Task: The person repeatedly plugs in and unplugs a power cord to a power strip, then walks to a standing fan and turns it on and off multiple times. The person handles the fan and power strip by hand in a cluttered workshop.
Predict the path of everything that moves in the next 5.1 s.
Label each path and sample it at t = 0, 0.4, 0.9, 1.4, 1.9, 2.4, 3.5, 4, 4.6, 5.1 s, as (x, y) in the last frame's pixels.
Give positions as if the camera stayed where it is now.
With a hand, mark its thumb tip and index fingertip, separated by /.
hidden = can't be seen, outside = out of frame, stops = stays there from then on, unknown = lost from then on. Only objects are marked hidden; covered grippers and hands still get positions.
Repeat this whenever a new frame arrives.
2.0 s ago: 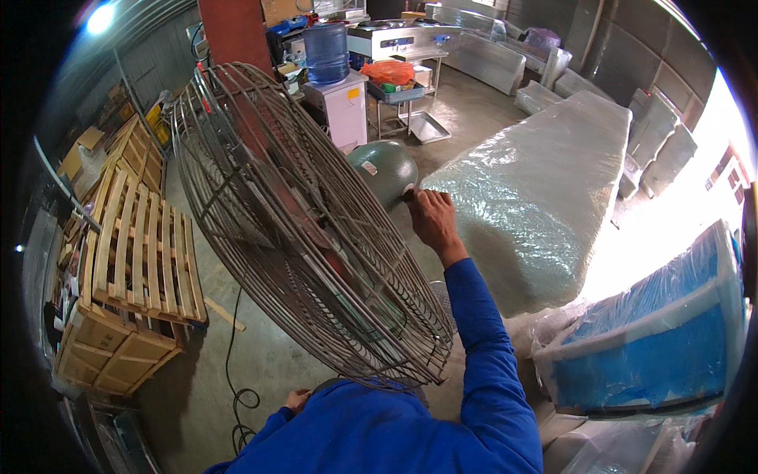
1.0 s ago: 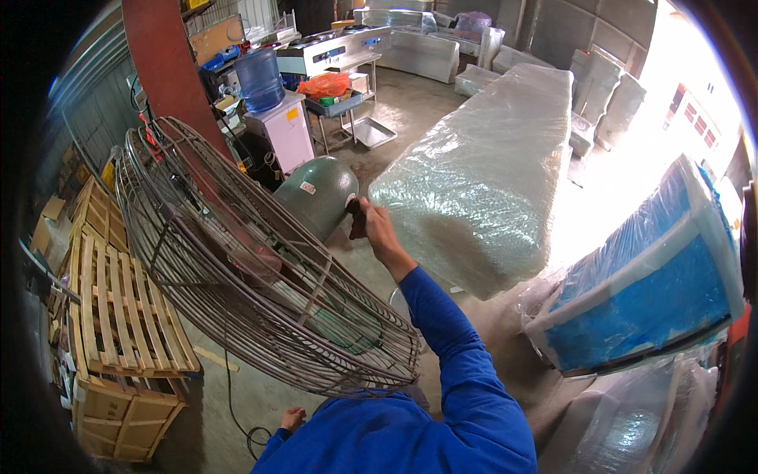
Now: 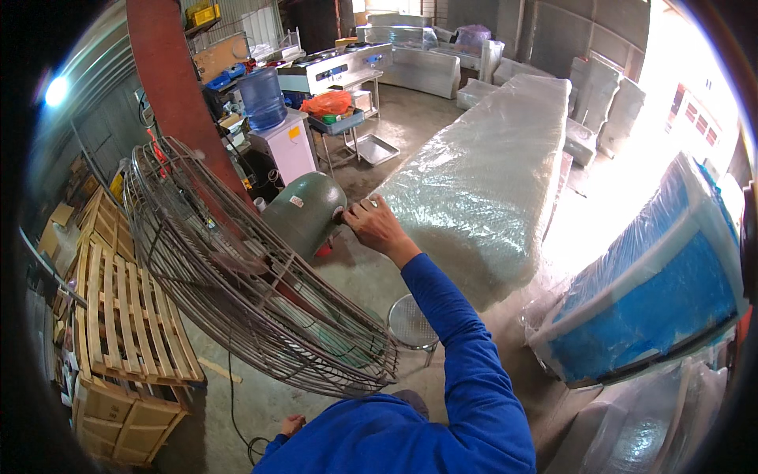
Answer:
left hand: (304, 416)/(305, 417) (317, 423)/(318, 426) (327, 443)/(329, 443) (288, 461)/(292, 463) (252, 442)/(257, 445) (194, 385)/(198, 387) (155, 270)/(156, 271) (154, 226)/(155, 228) (189, 183)/(190, 186) (216, 167)/(218, 170)
right hand: (354, 222)/(350, 213) (369, 255)/(374, 245) (422, 416)/(424, 410) (343, 404)/(350, 400) (291, 378)/(302, 379) (223, 311)/(232, 313) (187, 246)/(193, 250) (177, 248)/(180, 253) (172, 239)/(173, 240) (185, 204)/(186, 212)

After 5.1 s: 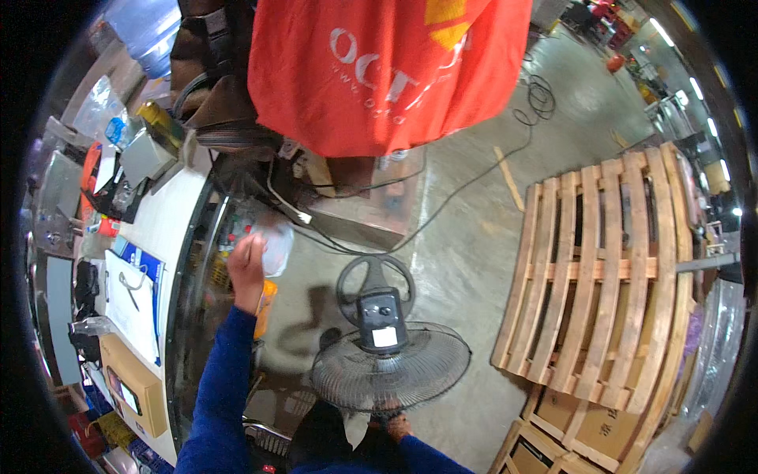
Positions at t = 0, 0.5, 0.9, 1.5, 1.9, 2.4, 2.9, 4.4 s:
black power plug with cord: hidden (280, 161) (283, 159) (272, 168) (272, 165) (287, 148) (283, 139) hidden
left hand: (258, 242)/(262, 241) (279, 161)/(280, 164) (283, 156)/(285, 162) (275, 173)/(275, 183) (273, 173)/(278, 181) (286, 163)/(278, 170) (281, 148)/(273, 152) (258, 131)/(255, 128)
right hand: (375, 417)/(387, 405) (361, 424)/(372, 415) (356, 425)/(374, 418) (360, 428)/(369, 421) (363, 426)/(368, 424) (367, 427)/(370, 425) (369, 425)/(372, 423) (375, 421)/(398, 415)

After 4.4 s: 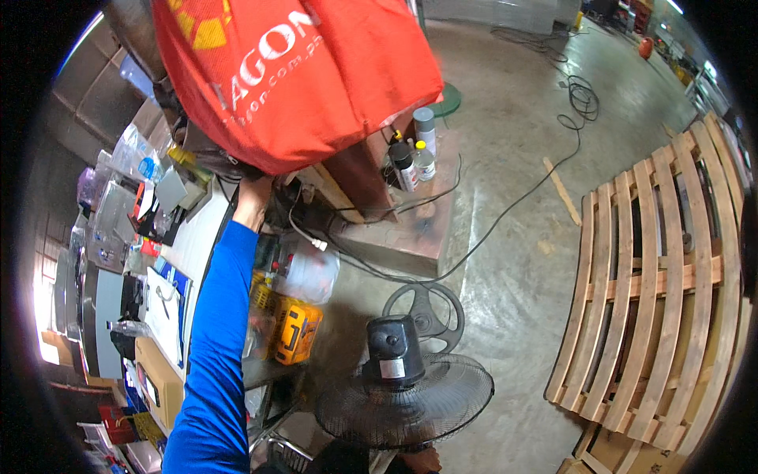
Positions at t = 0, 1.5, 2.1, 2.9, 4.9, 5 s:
left hand: (270, 163)/(269, 160) (293, 193)/(296, 196) (294, 187)/(297, 190) (296, 182)/(302, 184) (287, 181)/(292, 176) (288, 181)/(293, 177)
right hand: (400, 454)/(428, 450) (399, 451)/(414, 447) (396, 449)/(414, 444) (395, 457)/(410, 450) (385, 436)/(417, 435) (385, 435)/(417, 434)

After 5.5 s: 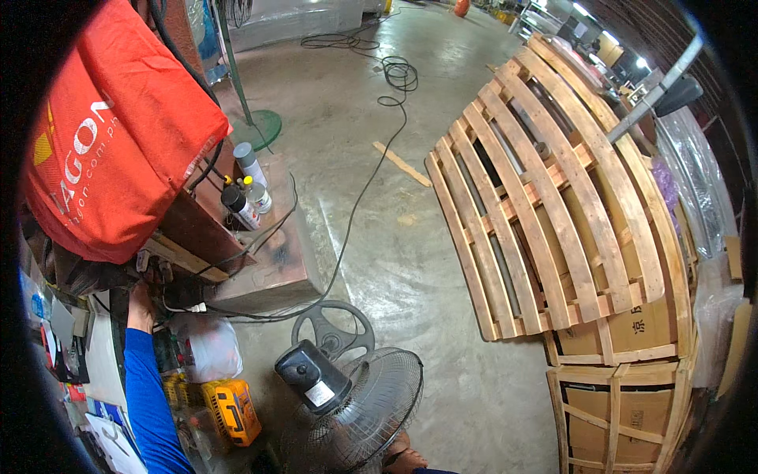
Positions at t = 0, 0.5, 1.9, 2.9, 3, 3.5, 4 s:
black power plug with cord: hidden hidden (155, 274) (158, 273) (159, 293) (140, 340) hidden
left hand: (146, 270)/(149, 261) (156, 280)/(157, 266) (156, 266)/(160, 272) (156, 279)/(159, 275) (156, 302)/(162, 309) (140, 350)/(147, 344) unknown
right hand: (366, 447)/(394, 431) (380, 465)/(408, 447) (395, 459)/(398, 451) (396, 471)/(397, 459) (396, 470)/(400, 455) (412, 437)/(421, 425) (409, 424)/(423, 417)

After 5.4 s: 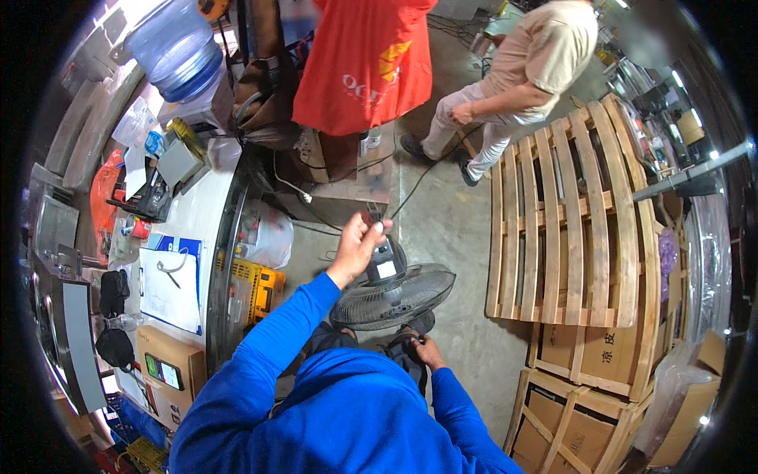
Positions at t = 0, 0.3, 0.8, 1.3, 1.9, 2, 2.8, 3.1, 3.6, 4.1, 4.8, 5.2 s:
black power plug with cord: (374, 218) (372, 223) (283, 272) (308, 244) (267, 180) (271, 172) (290, 161) (287, 161) hidden hidden hidden hidden
white power plug with black cord: hidden hidden hidden hidden hidden hidden hidden hidden hidden (290, 159) (313, 160) (363, 183)
left hand: (378, 225)/(381, 220) (381, 227)/(380, 225) (290, 274)/(292, 276) (315, 252)/(312, 252) (274, 181)/(264, 184) (276, 176)/(265, 177) (292, 161)/(289, 157) (287, 170)/(282, 164) (275, 149)/(268, 142) (290, 161)/(285, 163) (312, 164)/(306, 165) (361, 191)/(362, 180)
right hand: (412, 340)/(421, 337) (429, 351)/(434, 353) (483, 326)/(484, 329) (473, 317)/(476, 317) (438, 320)/(441, 314) (435, 331)/(439, 322) (426, 348)/(426, 337) (427, 354)/(427, 345) (425, 348)/(428, 336) stops

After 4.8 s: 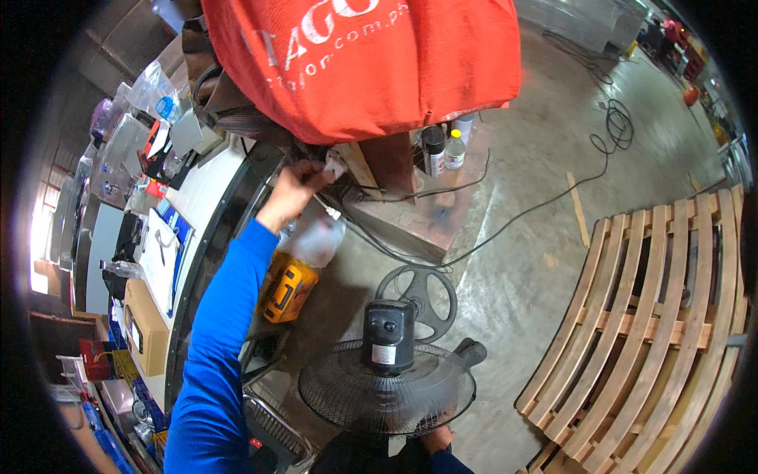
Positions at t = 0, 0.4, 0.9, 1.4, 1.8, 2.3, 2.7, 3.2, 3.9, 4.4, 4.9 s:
white power plug with black cord: (335, 168) (373, 229) (408, 218) (356, 187) (342, 191) (313, 153) (312, 151) hidden hidden hidden hidden
left hand: (330, 174)/(328, 172) (365, 243)/(371, 226) (399, 228)/(401, 238) (341, 191)/(361, 197) (328, 196)/(347, 196) (309, 152)/(302, 138) (312, 144)/(306, 133) (306, 141)/(305, 132) (298, 151)/(298, 149) (330, 249)/(328, 254) (493, 318)/(480, 320)
right hand: (421, 423)/(432, 411) (422, 423)/(433, 411) (423, 421)/(434, 409) (421, 423)/(433, 411) (423, 424)/(433, 416) (427, 424)/(436, 416) (427, 425)/(432, 420) (428, 424)/(438, 415) (432, 412)/(440, 407) (480, 389)/(485, 382) (591, 317)/(590, 321)

